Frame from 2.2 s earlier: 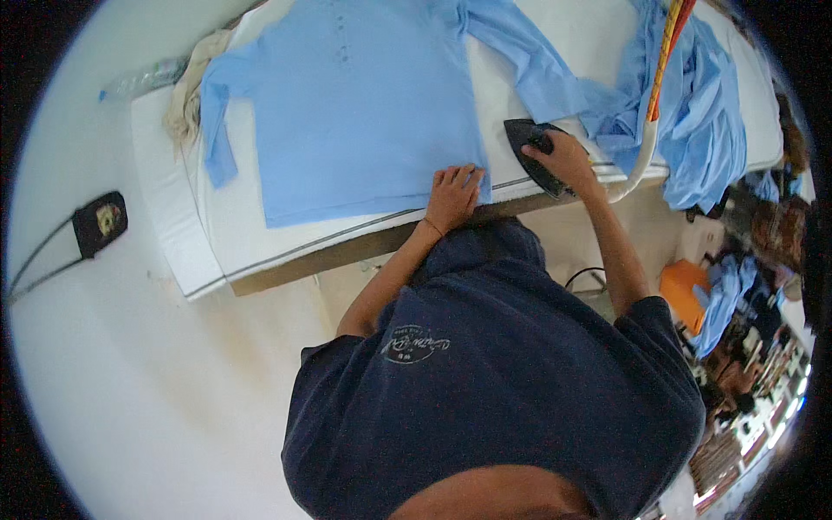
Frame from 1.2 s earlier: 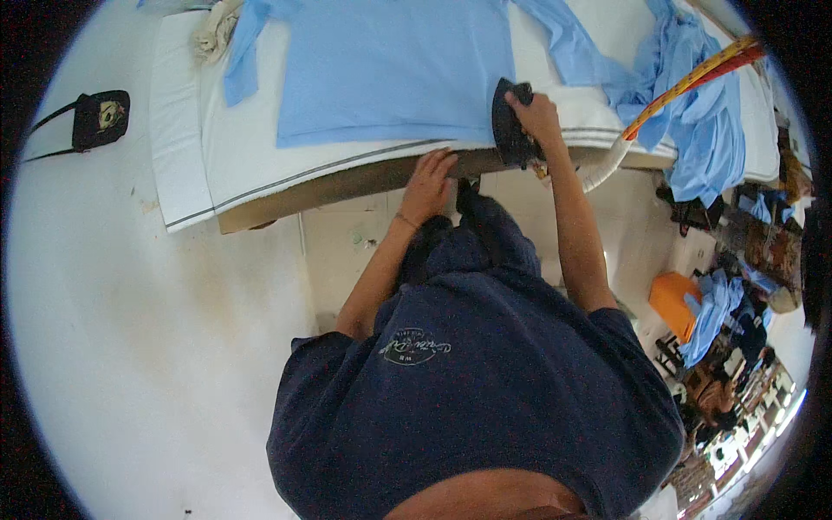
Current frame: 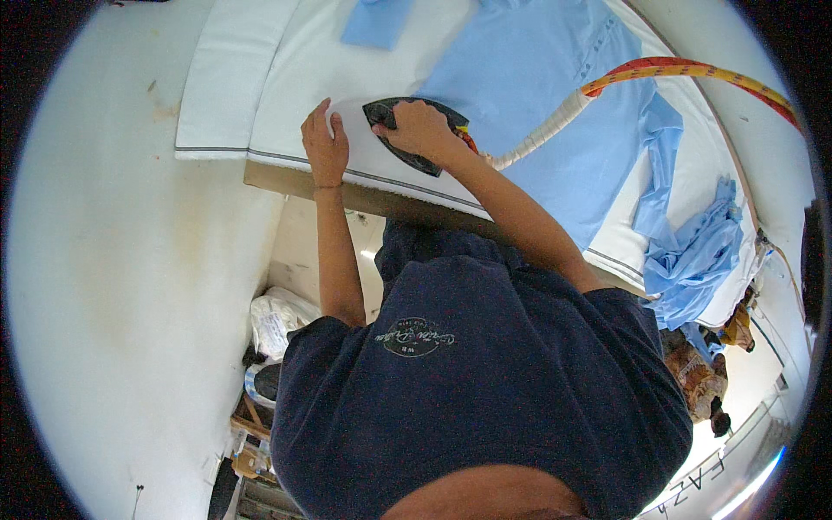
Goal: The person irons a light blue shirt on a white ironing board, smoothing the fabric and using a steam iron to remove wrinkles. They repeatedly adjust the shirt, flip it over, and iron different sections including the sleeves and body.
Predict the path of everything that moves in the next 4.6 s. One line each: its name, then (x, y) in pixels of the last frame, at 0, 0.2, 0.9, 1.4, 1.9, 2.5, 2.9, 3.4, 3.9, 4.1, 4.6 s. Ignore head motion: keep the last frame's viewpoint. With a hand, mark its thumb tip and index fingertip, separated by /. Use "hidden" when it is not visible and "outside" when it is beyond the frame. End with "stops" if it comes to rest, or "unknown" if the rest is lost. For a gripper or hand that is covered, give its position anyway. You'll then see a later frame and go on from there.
black steam iron: (416, 134) (462, 152) (622, 248) (566, 226) (514, 108) (404, 112) (438, 115) (568, 172) (543, 200) (581, 237) (620, 276)
left hand: (336, 115)/(329, 100) (380, 102)/(371, 88) (394, 67)/(379, 68) (402, 79)/(394, 77) (419, 90)/(414, 92) (373, 139)/(367, 145) (341, 152)/(335, 149) (444, 155)/(451, 138) (410, 142)/(411, 118) (425, 149)/(424, 125) (390, 108)/(369, 83)
right hand: (372, 132)/(404, 124) (425, 135)/(453, 137) (620, 220)/(621, 230) (557, 200)/(562, 210) (503, 78)/(526, 97) (370, 95)/(398, 95) (401, 85)/(430, 90) (562, 137)/(571, 158) (518, 162)/(529, 173) (573, 201)/(570, 212) (618, 242)/(613, 250)

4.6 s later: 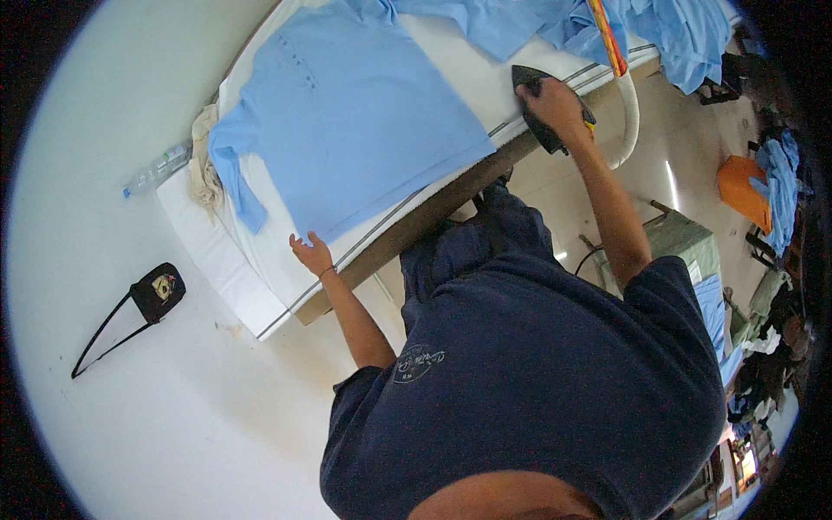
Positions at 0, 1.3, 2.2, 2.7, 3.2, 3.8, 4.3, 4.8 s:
black steam iron: (549, 109) (511, 123) (514, 60) stops
light blue long-sleeved shirt: (348, 117) (357, 126) (401, 210) (343, 293) (418, 236) (622, 278) (680, 336) (680, 336)
left hand: (310, 233)/(290, 236) (289, 224)/(280, 231) (387, 316)/(374, 323) (312, 258)/(306, 254) (317, 184)/(314, 174) (720, 284)/(720, 275) (685, 330)/(701, 324) (453, 220)/(454, 216)
right hand: (515, 88)/(540, 92) (498, 93)/(527, 100) (407, 77)/(394, 45) (332, 322)/(329, 310) (501, 325)/(512, 315) (622, 370)/(623, 365) (606, 386)/(609, 388) (556, 327)/(559, 324)

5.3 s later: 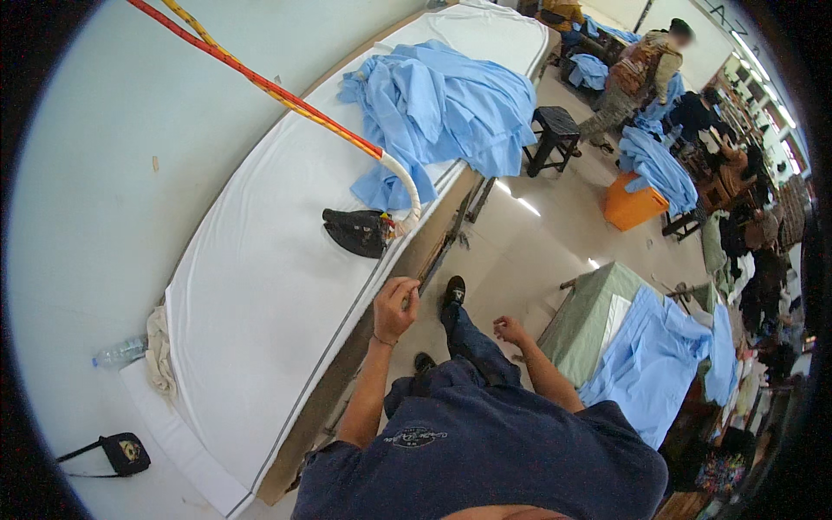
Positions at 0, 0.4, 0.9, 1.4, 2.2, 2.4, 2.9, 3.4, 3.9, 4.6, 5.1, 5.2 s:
black steam iron: (358, 231) (354, 225) (281, 191) (263, 176) stops
light blue long-sleeved shirt: (429, 110) (429, 110) (429, 110) (411, 128) (304, 310) (307, 277) (355, 226) (366, 210) (367, 214) (368, 214) (339, 248) (331, 243)
left hand: (414, 289)/(416, 283) (384, 231)/(369, 213) (301, 179)/(283, 179) (338, 219)/(318, 209) (309, 319)/(283, 299) (330, 274)/(291, 274) (353, 292)/(333, 286) (349, 267)/(345, 263) (384, 231)/(379, 230) (375, 237)/(364, 246) (280, 330)/(264, 325) (277, 321)/(269, 322)
right hand: (494, 326)/(493, 325) (466, 220)/(463, 221) (412, 72)/(415, 63) (399, 90)/(404, 83) (342, 241)/(322, 240) (337, 260)/(309, 246) (354, 153)/(349, 154) (349, 149)/(344, 137) (345, 154)/(342, 140) (347, 145)/(344, 137) (335, 157)/(327, 155) (326, 147)/(319, 143)

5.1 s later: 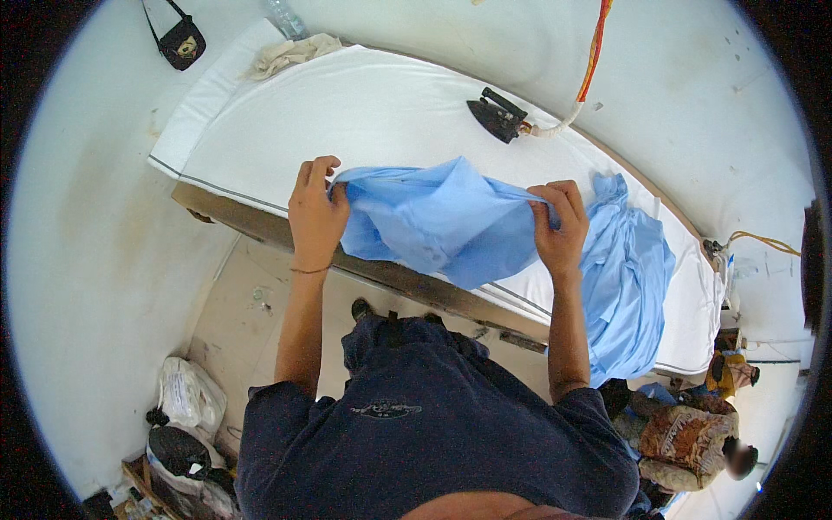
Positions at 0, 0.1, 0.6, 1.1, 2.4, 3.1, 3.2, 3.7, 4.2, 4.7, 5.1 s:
light blue long-sleeved shirt: (439, 224) (442, 214) (430, 215) (455, 241) (447, 231) (451, 228) (450, 227) (383, 227) (161, 328) (247, 164) (293, 203)
left hand: (336, 182)/(336, 165) (344, 177)/(341, 169) (324, 179)/(327, 159) (457, 212)/(462, 194) (405, 161)/(400, 147) (421, 162)/(416, 151) (416, 159)/(412, 149) (183, 168)/(180, 156) unknown
right hand: (534, 199)/(535, 190) (543, 187)/(545, 178) (523, 195)/(530, 186) (509, 213)/(513, 200) (550, 211)/(541, 208) (535, 220)/(548, 210) (541, 219)/(552, 209) (500, 266)/(505, 247) (398, 337)/(389, 313) (468, 204)/(475, 188) (491, 248)/(502, 250)

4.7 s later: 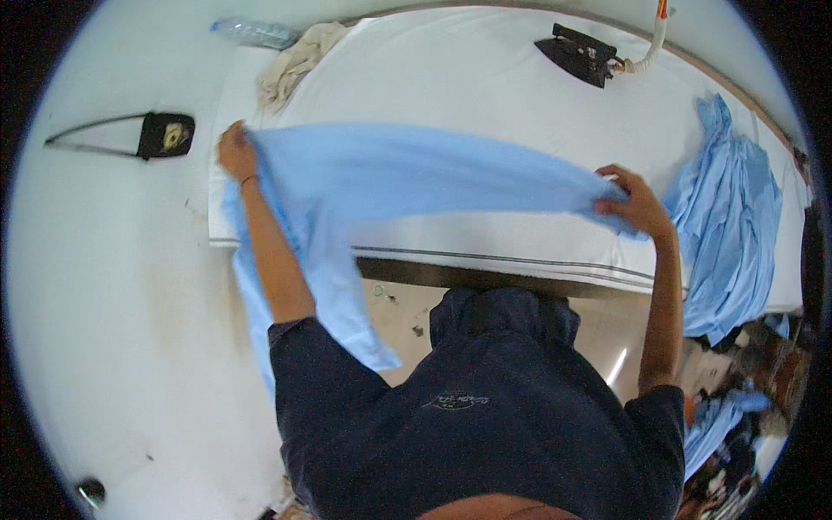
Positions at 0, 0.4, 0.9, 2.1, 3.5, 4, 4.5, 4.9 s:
black steam iron: (577, 56) (577, 56) (577, 56) (577, 56) (577, 56) (577, 56) (579, 63) (579, 89)
light blue long-sleeved shirt: (318, 214) (384, 209) (391, 168) (379, 174) (373, 190) stops
left hand: (240, 132)/(241, 122) (337, 111)/(340, 104) (391, 147)/(390, 137) (391, 191)/(416, 176) (448, 178)/(442, 154) (461, 196)/(449, 167) (458, 194)/(448, 167) (460, 185)/(448, 157)
right hand: (597, 208)/(598, 179) (618, 226)/(628, 222) (617, 194)/(621, 197) (608, 214)/(614, 211) (591, 185)/(609, 171) (635, 191)/(657, 186) (578, 55)/(583, 56) (577, 87)/(591, 84)

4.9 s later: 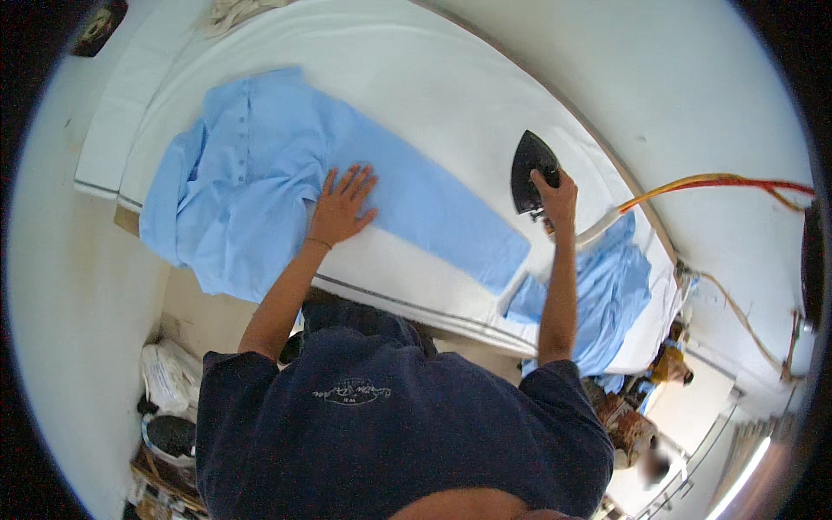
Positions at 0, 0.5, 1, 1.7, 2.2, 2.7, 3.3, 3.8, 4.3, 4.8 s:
black steam iron: (536, 175) (507, 272) (461, 270) (360, 213) (396, 227) (356, 155) (389, 186) (429, 207) (401, 195) (337, 93)
left hand: (375, 209)/(375, 177) (360, 193)/(366, 178) (327, 210)/(336, 199) (301, 194)/(310, 187) (339, 113)/(340, 108) (337, 104)/(334, 99) (318, 91)/(315, 87) (294, 72)/(296, 72) (316, 123)/(310, 88) (252, 132)/(257, 109)
right hand: (533, 172)/(543, 172) (524, 246)/(522, 260) (461, 252)/(469, 260) (326, 215)/(341, 208) (379, 220)/(395, 233) (327, 137)/(345, 146) (370, 167)/(382, 178) (420, 204)/(431, 208) (388, 195)/(403, 200) (306, 77)/(323, 79)

